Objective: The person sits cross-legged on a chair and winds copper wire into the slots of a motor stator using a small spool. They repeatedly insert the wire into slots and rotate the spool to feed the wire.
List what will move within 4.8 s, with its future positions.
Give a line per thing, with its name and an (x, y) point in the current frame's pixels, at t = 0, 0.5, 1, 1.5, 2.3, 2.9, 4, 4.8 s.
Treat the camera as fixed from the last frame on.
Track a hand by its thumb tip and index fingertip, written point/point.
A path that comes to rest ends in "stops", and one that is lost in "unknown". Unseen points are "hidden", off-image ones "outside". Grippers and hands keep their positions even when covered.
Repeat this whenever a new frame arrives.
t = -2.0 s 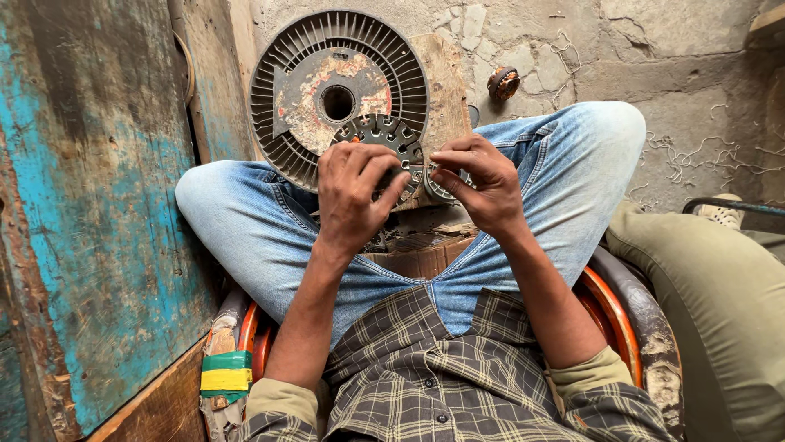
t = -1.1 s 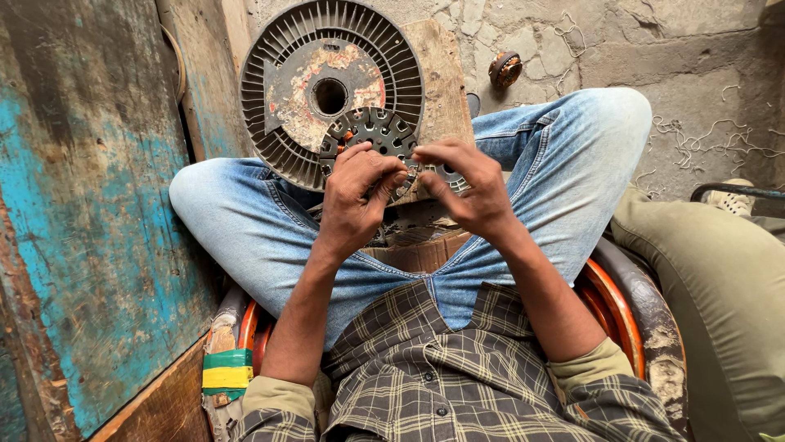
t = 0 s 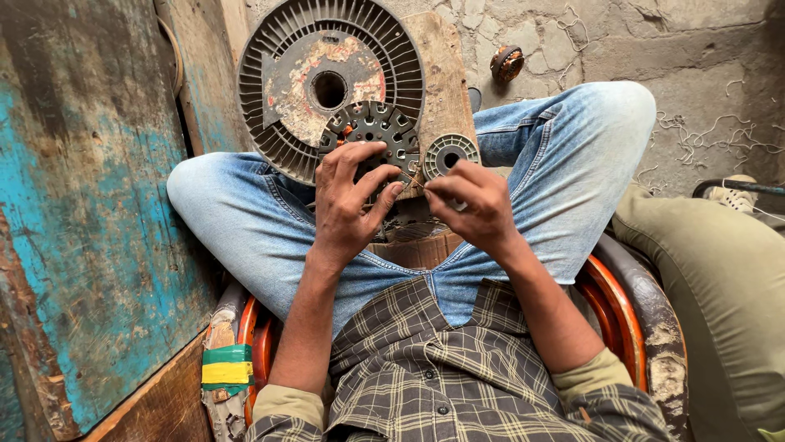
small grey wire spool: (451, 160) (451, 160) (451, 160) (451, 160) (451, 160) (451, 160) (451, 160) (473, 181)
thin copper wire: (418, 184) (407, 194) (395, 200) (395, 165) (431, 166) (447, 123) hidden (560, 142)
left hand: (401, 188)/(395, 172) (393, 195)/(395, 173) (388, 190)/(391, 172) (395, 179)/(388, 165) (399, 172)/(392, 171) stops
right hand: (427, 189)/(429, 184) (405, 206)/(406, 201) (403, 200)/(403, 194) (396, 163)/(401, 151) (454, 154)/(466, 149) (475, 103)/(496, 88) outside (679, 108)/(625, 113)

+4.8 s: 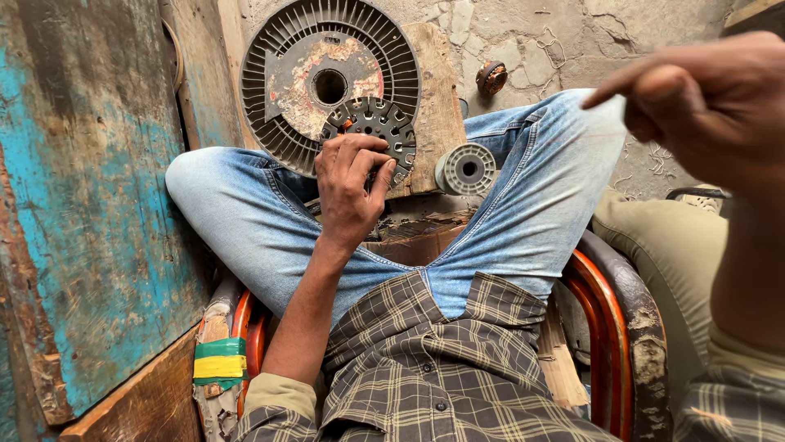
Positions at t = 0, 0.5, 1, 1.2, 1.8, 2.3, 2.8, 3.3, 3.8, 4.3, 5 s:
thin copper wire: (552, 128) (517, 203) (495, 193) (654, 50) hidden hidden (405, 161) (404, 157) (407, 172) (389, 197) (394, 183)
left hand: (400, 157)/(392, 156) (399, 159)/(391, 158) (396, 164)/(389, 163) (395, 166)/(388, 164) (398, 161)/(391, 160) (389, 165)/(383, 158) (395, 173)/(389, 164) (396, 173)/(394, 159) (394, 172)/(391, 158) (382, 168)/(385, 154) (384, 171)/(385, 157)
right hand: (660, 91)/(611, 103) (566, 233)/(583, 228) (542, 193)/(558, 170) (514, 231)/(521, 204) (632, 139)/(632, 101) (389, 171)/(393, 155) (412, 158)/(417, 151) (409, 154)/(416, 144) (418, 181)/(419, 168) (398, 203)/(397, 199) (402, 186)/(399, 180)

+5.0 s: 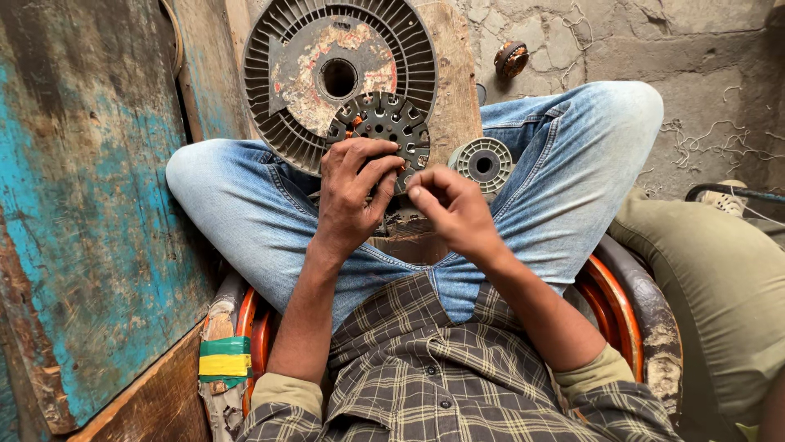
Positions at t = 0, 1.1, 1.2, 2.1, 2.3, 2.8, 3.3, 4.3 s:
thin copper wire: (406, 188) (412, 158) (418, 170) (403, 188) (396, 153) (405, 173) (427, 163) (411, 174)
left hand: (396, 176)/(397, 162) (406, 176)/(401, 160) (403, 176)/(402, 160) (395, 175)/(398, 160) (396, 174)/(395, 152) (400, 169)/(395, 163) (399, 164)/(391, 160) (398, 159)/(392, 152)
right hand: (414, 190)/(411, 185) (416, 157)/(423, 150) (424, 170)/(428, 162) (408, 190)/(408, 180) (395, 171)/(398, 155) (418, 185)/(411, 175) (439, 177)/(439, 163) (422, 184)/(418, 175)

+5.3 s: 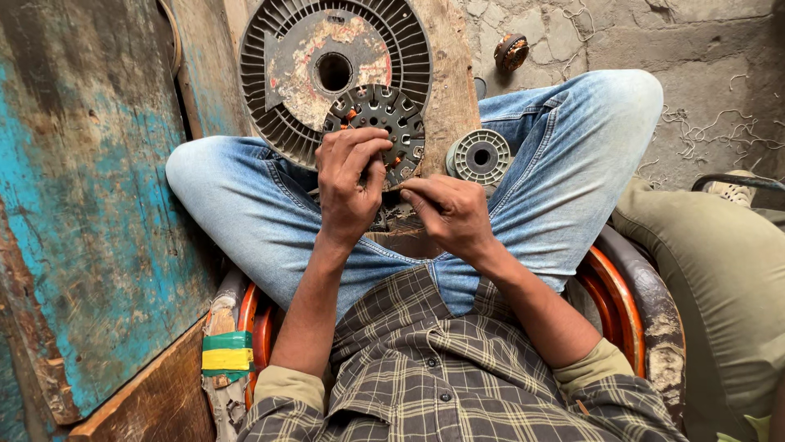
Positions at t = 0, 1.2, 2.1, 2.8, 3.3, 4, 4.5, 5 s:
thin copper wire: (396, 189) (416, 170) (397, 192) (396, 191) (390, 146) (420, 167) (407, 179) (400, 191)
left hand: (380, 157)/(387, 145) (406, 190)/(402, 162) (400, 200)/(397, 158) (392, 194)/(396, 156) (398, 202)/(389, 144) (395, 190)/(399, 162) (401, 190)/(404, 153) (396, 199)/(399, 156)
right hand: (405, 193)/(402, 186) (428, 183)/(424, 168) (405, 197)/(404, 190) (406, 196)/(406, 188) (394, 148)/(403, 144) (430, 178)/(429, 167) (400, 184)/(416, 183) (410, 197)/(406, 188)

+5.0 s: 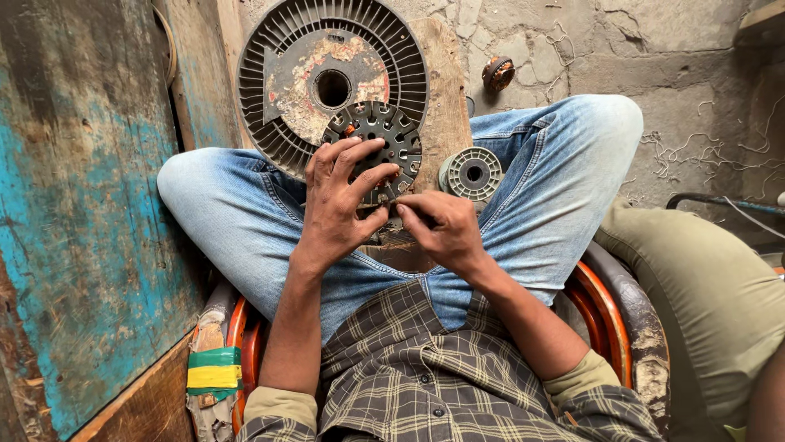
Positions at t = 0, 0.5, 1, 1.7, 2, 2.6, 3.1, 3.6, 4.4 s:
dark slotted motor stator: (372, 149) (373, 147) (373, 147) (369, 147) (369, 148) (334, 149) (366, 149) (370, 146) (362, 144)
thin copper wire: (392, 203) (389, 159) (411, 178) (413, 175) (411, 176) (397, 192) (384, 206) (389, 154) (407, 178)
left hand: (389, 210)/(393, 168) (385, 207)/(387, 159) (386, 205)/(396, 170) (384, 205)/(397, 172) (383, 207)/(396, 172) (353, 211)/(361, 168) (384, 204)/(398, 162) (395, 208)/(384, 150) (389, 201)/(388, 173)
right hand: (402, 208)/(398, 200) (393, 162)/(394, 157) (418, 183)/(419, 173) (418, 183)/(421, 177) (417, 182)/(417, 176) (369, 208)/(376, 205) (389, 209)/(391, 203) (391, 157)/(397, 151) (417, 186)/(418, 177)

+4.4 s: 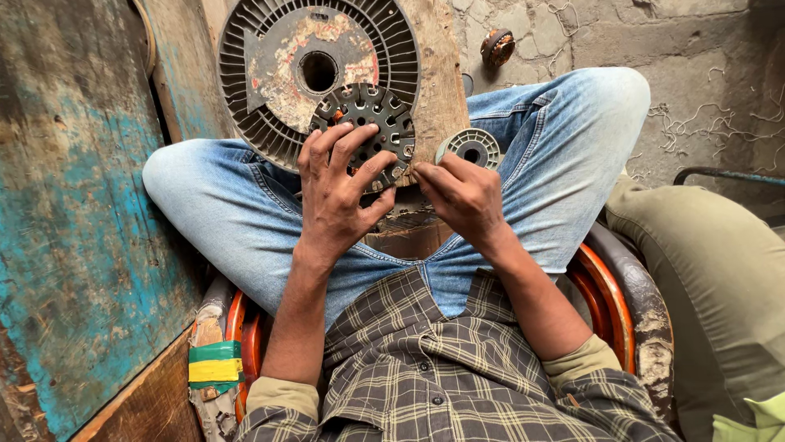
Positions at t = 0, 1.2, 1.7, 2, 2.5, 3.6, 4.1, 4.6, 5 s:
dark slotted motor stator: (362, 134) (371, 137) (360, 127) (374, 122) (375, 128) (368, 141) stops
thin copper wire: (408, 167) (389, 147) (405, 152) (405, 146) (401, 158) (403, 180) (404, 192) stops
left hand: (392, 191)/(390, 162) (400, 198)/(385, 147) (404, 169)/(385, 135) (400, 175)/(391, 144) (415, 169)/(401, 67) (386, 198)/(392, 161) (390, 202)/(393, 171) stops
right hand: (419, 175)/(420, 166) (392, 147)/(400, 141) (406, 153)/(414, 145) (410, 146)/(415, 138) (405, 155)/(410, 148) (402, 164)/(409, 159) (402, 167)/(409, 161) (416, 170)/(421, 163) (416, 177)/(417, 170)

